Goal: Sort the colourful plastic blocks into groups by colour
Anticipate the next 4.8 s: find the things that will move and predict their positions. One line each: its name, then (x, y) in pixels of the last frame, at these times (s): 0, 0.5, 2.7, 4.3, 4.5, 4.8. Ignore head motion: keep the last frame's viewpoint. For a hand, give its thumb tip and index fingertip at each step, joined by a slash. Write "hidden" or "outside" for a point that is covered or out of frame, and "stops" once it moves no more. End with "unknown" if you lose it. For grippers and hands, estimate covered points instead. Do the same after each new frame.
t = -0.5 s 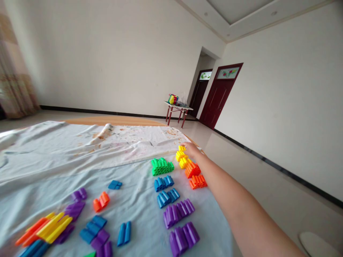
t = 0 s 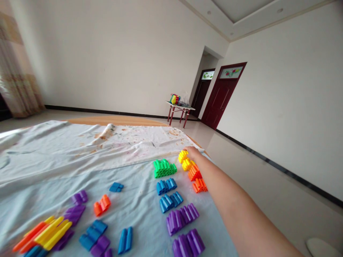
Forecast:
yellow three-tube block: hidden outside (161, 180) (190, 165) stops
right hand: (188, 155)/(183, 151) (165, 167)/(157, 163) (167, 193)/(167, 176) (193, 150)/(188, 145) (143, 206)/(134, 206) (101, 245)/(92, 235)

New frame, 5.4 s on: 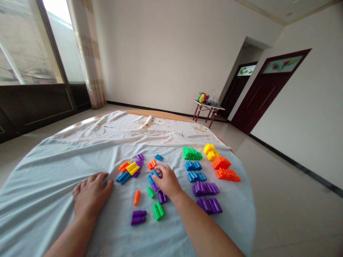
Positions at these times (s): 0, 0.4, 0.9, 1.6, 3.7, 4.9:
blue three-tube block: (154, 176) (155, 182) (159, 174) (165, 175) (194, 163) (194, 163)
purple two-tube block: (156, 186) (154, 189) (155, 185) (157, 198) (154, 197) (154, 197)
left hand: (111, 178)/(108, 176) (110, 177)/(106, 176) (115, 171)/(113, 160) (158, 189)/(155, 192) (115, 176)/(114, 176) (115, 175)/(113, 176)
right hand: (155, 177)/(153, 170) (152, 184)/(155, 177) (160, 175)/(163, 170) (165, 174)/(166, 169) (203, 172)/(197, 166) (168, 205)/(164, 195)

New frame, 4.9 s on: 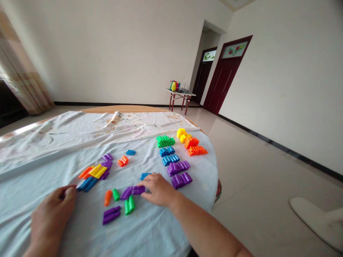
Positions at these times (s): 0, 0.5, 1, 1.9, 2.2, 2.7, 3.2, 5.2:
purple two-tube block: (138, 190) (182, 163) (181, 164) (182, 165) (182, 165) (182, 165) (182, 165) hidden
blue two-tube block: (145, 176) (145, 176) (145, 176) (144, 180) (149, 171) (171, 159) stops
right hand: (141, 196)/(136, 188) (181, 166)/(181, 161) (180, 164)/(179, 162) (148, 187)/(143, 179) (153, 177)/(150, 171) (170, 160)/(169, 158) (133, 192)/(130, 186) (187, 165)/(180, 157)

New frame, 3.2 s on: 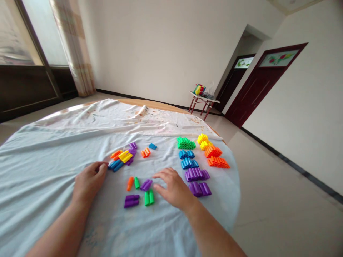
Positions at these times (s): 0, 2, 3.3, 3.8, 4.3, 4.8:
green two-tube block: (149, 198) (149, 198) (163, 174) (195, 141) (191, 142) (191, 142)
right hand: (155, 185)/(153, 178) (209, 173)/(203, 163) (164, 181)/(161, 168) (196, 144)/(191, 137) (196, 141)/(191, 136) (135, 196)/(131, 186)

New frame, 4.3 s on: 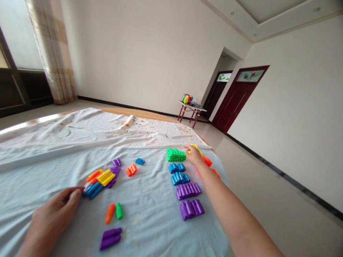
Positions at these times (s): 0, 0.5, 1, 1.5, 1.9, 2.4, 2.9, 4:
purple two-tube block: (111, 238) (111, 238) (137, 208) (143, 205) (188, 188) (189, 185) hidden (189, 187)
orange single-tube block: (110, 213) (110, 213) (110, 213) (110, 213) (110, 213) (110, 213) (110, 213) (141, 185)
right hand: (187, 152)/(183, 147) (117, 231)/(112, 217) (139, 215)/(130, 208) (139, 215)/(139, 198) (190, 194)/(184, 177) (192, 192)/(184, 178) (169, 192)/(162, 184) (138, 189)/(142, 189)

